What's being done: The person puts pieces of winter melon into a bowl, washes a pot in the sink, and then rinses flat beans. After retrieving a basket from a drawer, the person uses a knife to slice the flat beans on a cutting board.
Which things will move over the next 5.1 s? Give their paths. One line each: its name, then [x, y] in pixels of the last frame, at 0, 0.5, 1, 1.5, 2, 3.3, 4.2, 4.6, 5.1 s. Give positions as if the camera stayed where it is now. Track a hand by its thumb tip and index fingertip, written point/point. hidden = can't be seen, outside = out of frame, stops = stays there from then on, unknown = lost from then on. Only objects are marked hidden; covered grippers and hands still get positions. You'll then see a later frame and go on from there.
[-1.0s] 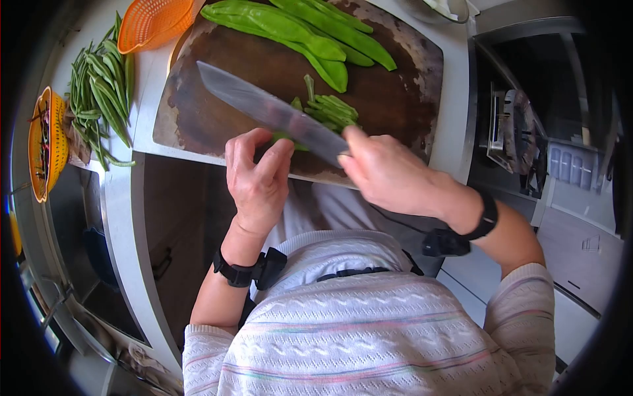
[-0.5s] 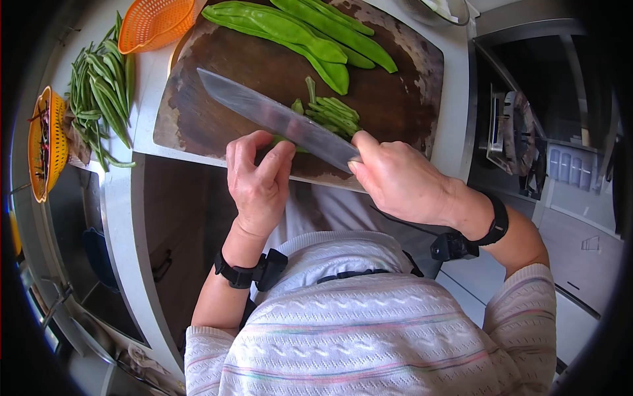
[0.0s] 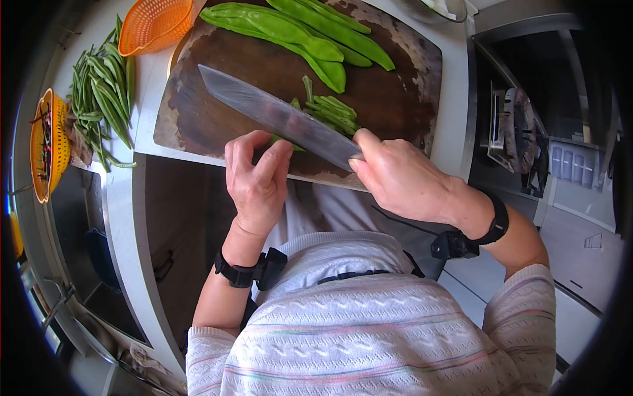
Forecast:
large steel kitchen knife: [287, 119] [291, 119] [288, 119] [275, 116] [287, 123] [278, 117] [281, 117] [263, 116] [267, 116]
short green flat bean piece: [285, 143] [285, 142] [283, 142] [280, 140] [277, 139] hidden [276, 141] [270, 138] [268, 139]
right hand: [356, 164]/[369, 159] [357, 160]/[370, 157] [352, 158]/[365, 153] [341, 156]/[353, 153] [351, 166]/[365, 158] [342, 161]/[358, 156] [341, 160]/[358, 154] [327, 157]/[344, 150] [328, 158]/[347, 151]

